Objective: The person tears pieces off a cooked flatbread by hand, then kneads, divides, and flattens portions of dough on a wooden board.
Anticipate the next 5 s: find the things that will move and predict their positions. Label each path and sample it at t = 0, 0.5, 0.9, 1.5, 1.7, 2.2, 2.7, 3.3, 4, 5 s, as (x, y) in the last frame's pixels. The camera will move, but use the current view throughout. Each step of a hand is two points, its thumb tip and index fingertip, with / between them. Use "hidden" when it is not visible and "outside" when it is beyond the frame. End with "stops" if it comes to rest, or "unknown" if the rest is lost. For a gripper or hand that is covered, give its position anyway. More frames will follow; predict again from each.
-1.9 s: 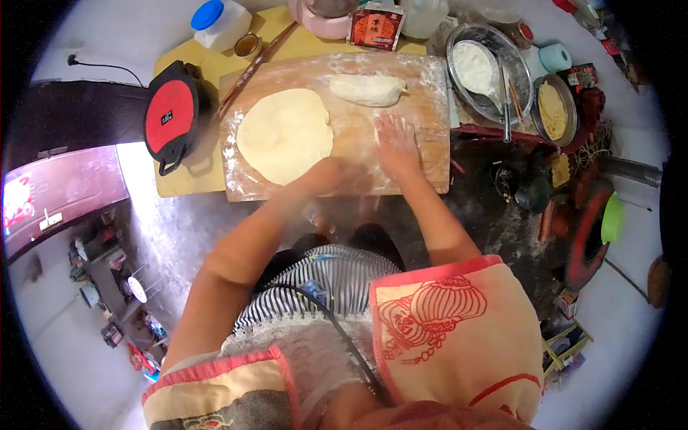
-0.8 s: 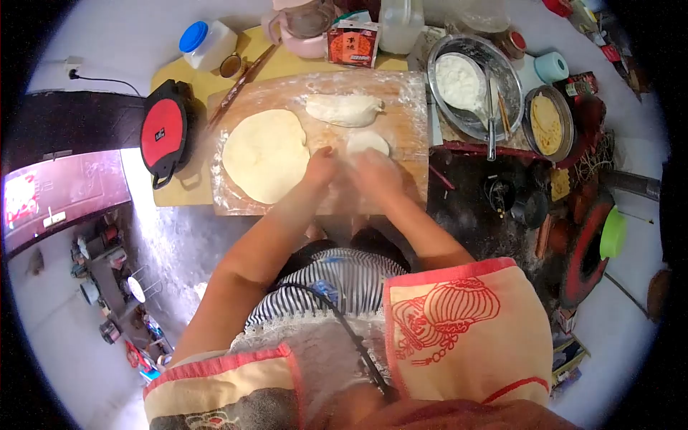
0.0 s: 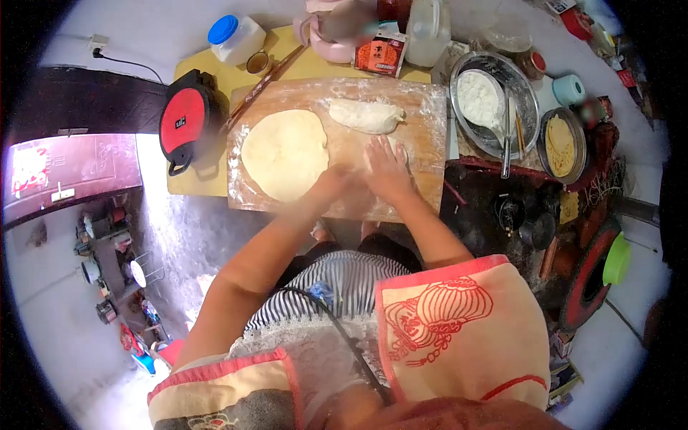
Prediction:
small round dough piece: (387, 157) (376, 161) (382, 157) (381, 163) (379, 166) (374, 172) (379, 167) (369, 172) (382, 162) (382, 160)
left hand: (355, 177)/(352, 169) (355, 178)/(354, 173) (340, 180)/(343, 176) (317, 187)/(321, 182) (316, 187)/(322, 182) (347, 176)/(357, 177) (339, 157)/(346, 163) (344, 175)/(356, 177) (336, 166)/(346, 168) (340, 162)/(352, 162)
right hand: (368, 174)/(371, 145) (380, 161)/(395, 150) (378, 169)/(393, 150) (351, 183)/(362, 153) (354, 181)/(366, 151) (347, 172)/(370, 154) (402, 178)/(408, 171) (373, 171)/(387, 160) (374, 184)/(368, 158) (369, 185)/(368, 150)

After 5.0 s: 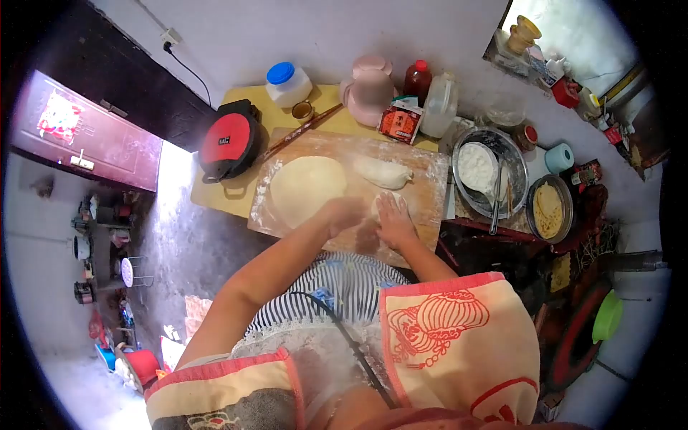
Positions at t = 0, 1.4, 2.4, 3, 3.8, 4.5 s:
left hand: (358, 200)/(367, 203) (355, 202)/(363, 205) (382, 285)/(381, 275) (354, 391)/(412, 297) (315, 242)/(320, 247) (309, 262)/(315, 270)
right hand: (376, 227)/(380, 198) (393, 205)/(403, 188) (430, 318)/(416, 294) (516, 264)/(503, 267) (337, 331)/(361, 319) (380, 400)/(388, 383)

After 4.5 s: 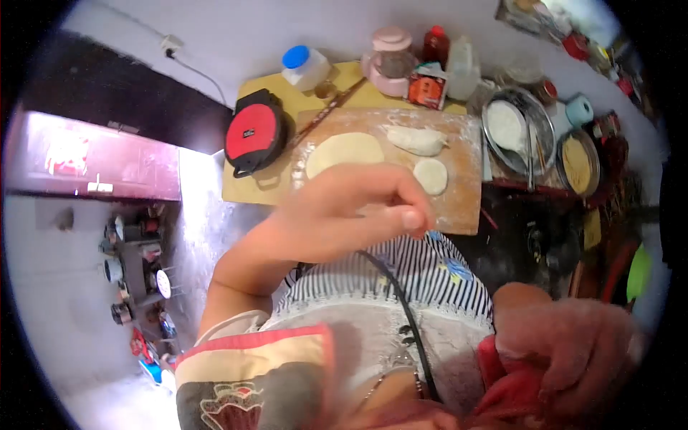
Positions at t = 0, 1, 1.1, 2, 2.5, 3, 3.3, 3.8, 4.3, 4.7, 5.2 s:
small round dough piece: (430, 176) (430, 176) (430, 176) (428, 171) (427, 171) (427, 161) (426, 168) (424, 171) (423, 174) (426, 174) (437, 169)
left hand: (418, 220)/(419, 230) (405, 234)/(406, 234) (395, 224)/(403, 231) (408, 181)/(408, 168) (410, 178)/(405, 168) (411, 175)/(417, 171) (413, 181)/(410, 173) (418, 187)/(409, 174) (415, 194)/(410, 192) (415, 200)/(418, 185) (432, 188)/(430, 164)
right hand: (494, 355)/(495, 337) (376, 348)/(361, 330) (383, 374)/(362, 359) (428, 184)/(426, 162) (437, 175)/(442, 159) (428, 175)/(425, 169) (420, 180)/(415, 165) (419, 184)/(413, 162) (418, 189)/(421, 165) (430, 194)/(445, 176) (452, 194)/(455, 185)

